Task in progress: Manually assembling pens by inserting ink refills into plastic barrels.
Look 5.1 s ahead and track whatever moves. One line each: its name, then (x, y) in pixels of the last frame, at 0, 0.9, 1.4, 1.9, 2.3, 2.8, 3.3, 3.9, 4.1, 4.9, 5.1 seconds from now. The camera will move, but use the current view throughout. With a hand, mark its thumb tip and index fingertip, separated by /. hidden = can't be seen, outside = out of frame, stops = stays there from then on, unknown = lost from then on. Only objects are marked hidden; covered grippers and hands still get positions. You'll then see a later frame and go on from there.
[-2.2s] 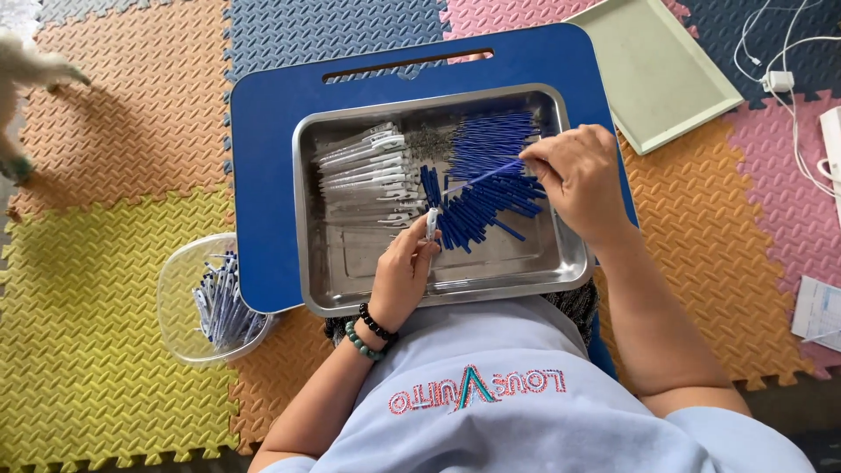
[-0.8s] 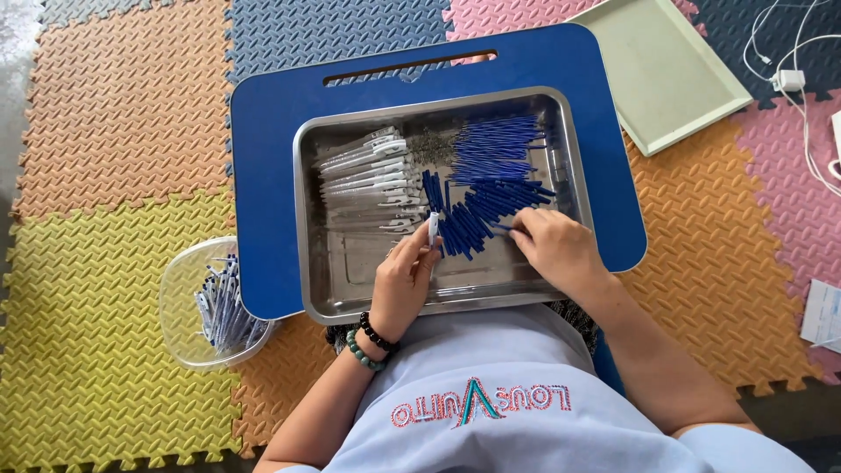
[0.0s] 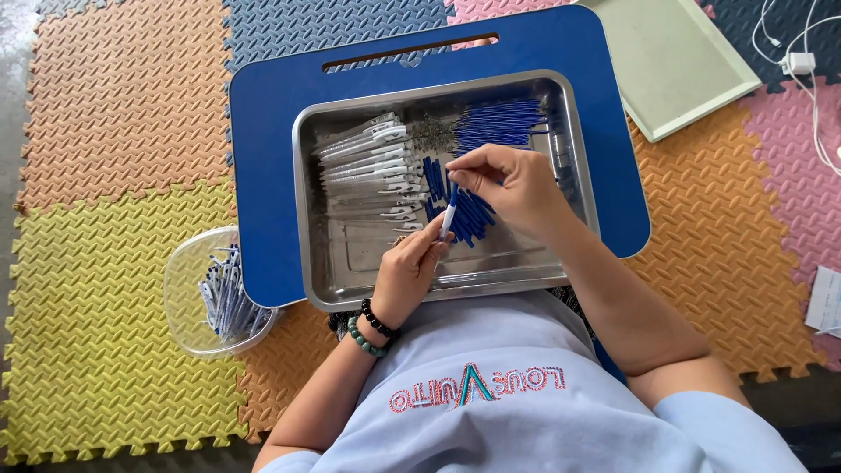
white and clear pen barrel: (445, 226) (438, 213) (439, 211) (325, 185) (189, 257) hidden hidden hidden hidden hidden hidden
white and clear pen barrel: hidden hidden hidden (388, 239) (388, 239) (392, 236) (405, 215) (420, 210) (418, 206) (418, 218) (418, 218)
left hand: (442, 244)/(447, 210) (431, 236)/(435, 208) (429, 235)/(435, 209) (336, 217)/(325, 190) (180, 260)/(162, 248) (381, 245)/(384, 227) (402, 225)/(401, 210) (419, 226)/(418, 205) (418, 222)/(417, 200) (420, 235)/(417, 213) (419, 235)/(416, 213)
right hand: (456, 176)/(453, 169) (447, 180)/(447, 181) (448, 180)/(448, 181) (455, 135)/(454, 129) (448, 146)/(450, 145) (452, 151)/(449, 144) (456, 150)/(455, 140) (447, 159)/(452, 152) (445, 159)/(451, 155) (434, 156)/(437, 151) (442, 142)/(443, 139)

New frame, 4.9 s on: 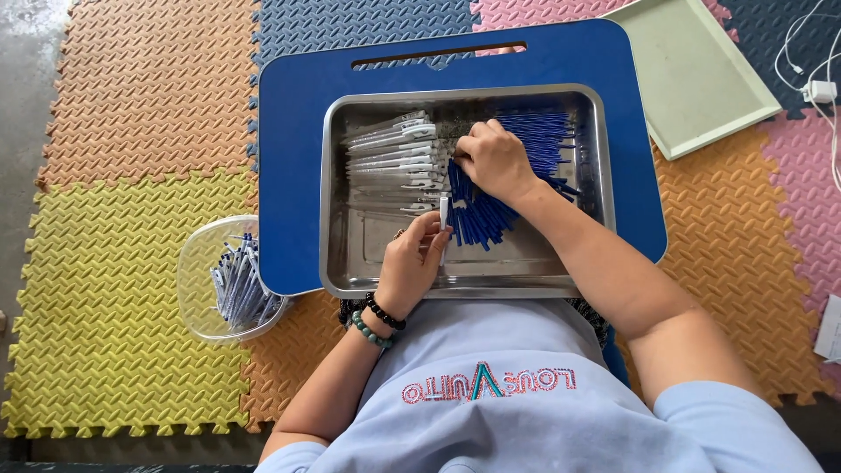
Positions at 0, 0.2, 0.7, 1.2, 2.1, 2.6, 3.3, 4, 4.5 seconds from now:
small metal spring: hidden hidden (463, 150) (464, 152) (456, 159) (448, 192) hidden hidden hidden
thin blue ink refill: hidden hidden hidden hidden hidden hidden (515, 163) (494, 183) hidden
right hand: (458, 160)/(462, 156) (468, 147)/(469, 144) (467, 153)/(470, 151) (470, 152)/(473, 147) (461, 161)/(465, 154) (451, 197)/(451, 183) (549, 154)/(553, 154) (524, 163)/(521, 154) (477, 195)/(484, 190)

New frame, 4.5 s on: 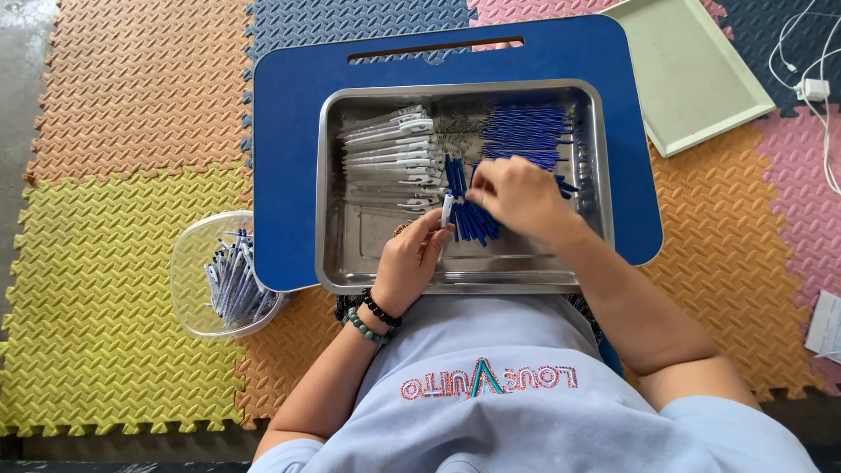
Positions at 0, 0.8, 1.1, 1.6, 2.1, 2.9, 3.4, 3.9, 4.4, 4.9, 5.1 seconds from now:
white and clear pen barrel: (445, 217) (445, 215) (454, 217) (451, 213) (449, 211) (450, 214) (451, 213) (432, 206) (426, 206) (422, 214) (391, 200)
dark blue pen plunger: hidden (465, 193) (469, 186) (465, 190) hidden hidden hidden (436, 178) (425, 175) (415, 174) (378, 157)
left hand: (443, 231)/(447, 208) (444, 230)/(445, 204) (447, 236)/(453, 211) (442, 233)/(451, 215) (440, 231)/(449, 215) (441, 233)/(448, 217) (441, 232)/(448, 219) (432, 224)/(436, 206) (427, 224)/(425, 198) (421, 223)/(407, 185) (391, 207)/(360, 165)
right hand: (473, 193)/(480, 187) (484, 188)/(482, 186) (476, 177)/(477, 165) (471, 178)/(473, 178) (463, 183)/(464, 188) (456, 180)/(473, 199) (454, 177)/(480, 203) (467, 161)/(472, 154) (484, 177)/(488, 171) (516, 245)/(501, 232) (505, 250)/(492, 244)

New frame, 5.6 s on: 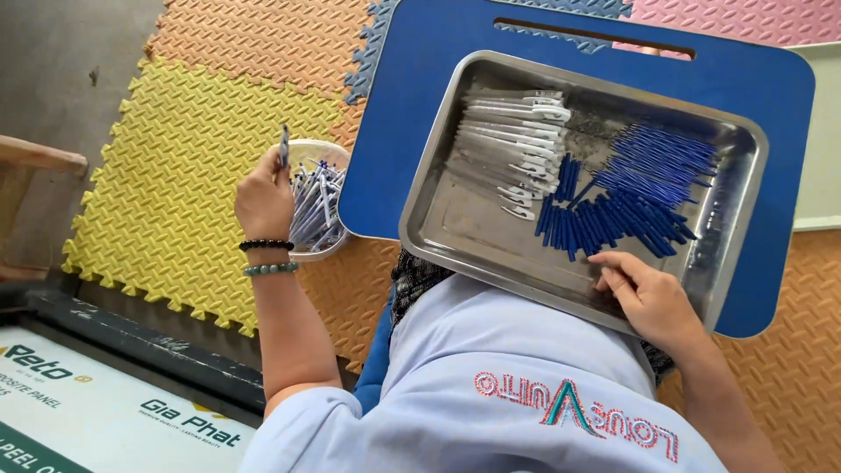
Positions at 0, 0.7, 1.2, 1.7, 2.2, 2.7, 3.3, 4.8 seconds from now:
white and clear pen barrel: (506, 208) (492, 221) (501, 225) (535, 229) (554, 270) (552, 271) (555, 276) (539, 265)
left hand: (284, 171)/(281, 150) (485, 229)/(484, 221) (489, 239)/(493, 228) (530, 239)/(546, 215) (543, 282)/(564, 256) (541, 285)/(559, 260) (551, 283)/(573, 257) (537, 271)/(546, 242)
right hand: (610, 278)/(595, 260) (749, 264)/(767, 245) (658, 256)/(653, 232) (647, 250)/(644, 243) (577, 274)/(582, 262) (576, 276)/(583, 263) (610, 253)/(607, 244) (671, 219)/(674, 207)

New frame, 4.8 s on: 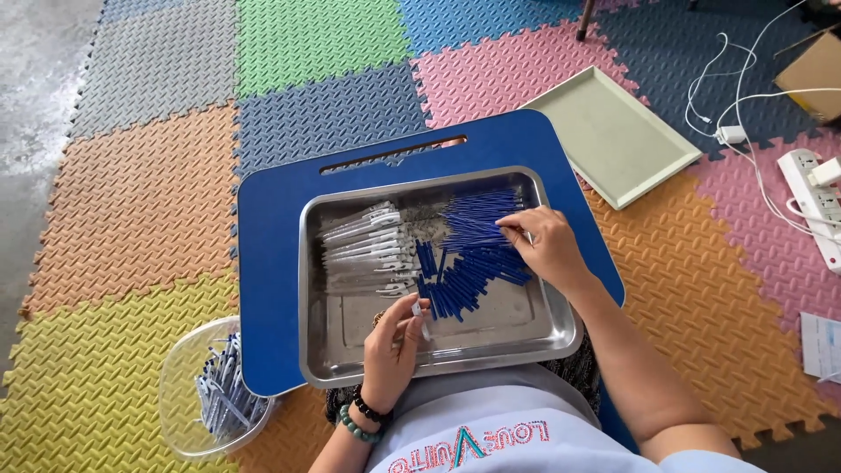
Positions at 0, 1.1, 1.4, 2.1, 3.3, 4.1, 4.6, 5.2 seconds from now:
white and clear pen barrel: (420, 317) (421, 312) (420, 313) (427, 311) (421, 307) (423, 311) (424, 306) (425, 297)
thin blue ink refill: (480, 234) (425, 279) (450, 269) (439, 281) hidden hidden hidden hidden
dark blue pen plunger: hidden hidden hidden hidden hidden hidden (444, 238) (426, 273)
left hand: (421, 323)/(415, 296) (422, 322)/(412, 289) (420, 319)/(413, 289) (425, 320)/(425, 292) (418, 315)/(417, 284) (423, 322)/(415, 287) (426, 319)/(420, 284) (424, 310)/(421, 279)
right hand: (504, 233)/(499, 224) (472, 275)/(475, 259) (486, 260)/(485, 256) (460, 262)/(455, 260) (429, 256)/(438, 261) (445, 259)/(452, 263) (439, 234)/(437, 209) (427, 272)/(420, 255)

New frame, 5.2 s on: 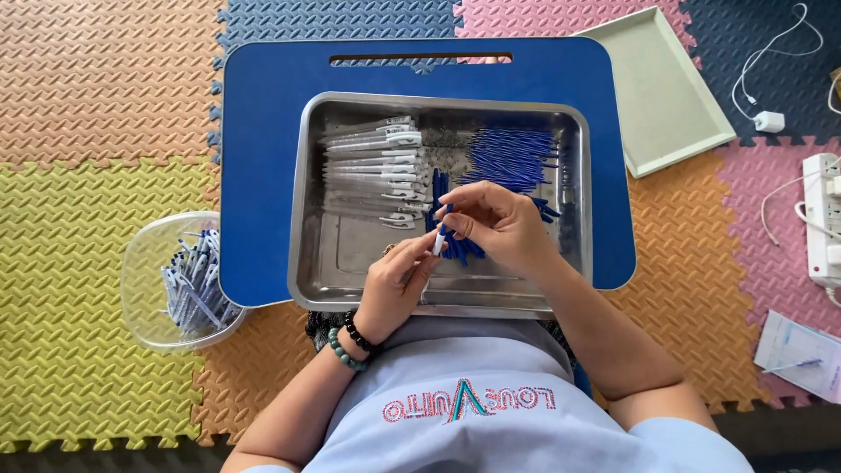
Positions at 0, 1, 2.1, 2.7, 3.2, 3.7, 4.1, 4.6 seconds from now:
white and clear pen barrel: (438, 246) (458, 229) (260, 188) hidden hidden hidden hidden hidden
dark blue pen plunger: (447, 221) (480, 205) hidden hidden hidden hidden hidden hidden
white and clear pen barrel: hidden (382, 219) (382, 219) (382, 219) (392, 223) (424, 197) (443, 220) (435, 225)
small metal spring: hidden hidden hidden hidden hidden (470, 155) (451, 199) hidden
left hand: (433, 259)/(437, 226) (432, 258)/(442, 246) (251, 223)/(251, 206) (243, 208)/(246, 192) (393, 208)/(401, 204) (413, 204)/(421, 187) (436, 237)/(441, 215) (428, 236)/(433, 215)
right hand: (447, 219)/(444, 199) (487, 196)/(485, 191) (516, 174)/(515, 169) (443, 188)/(451, 177) (444, 184)/(456, 177) (471, 160)/(468, 152) (455, 194)/(458, 178) (447, 212)/(440, 199)

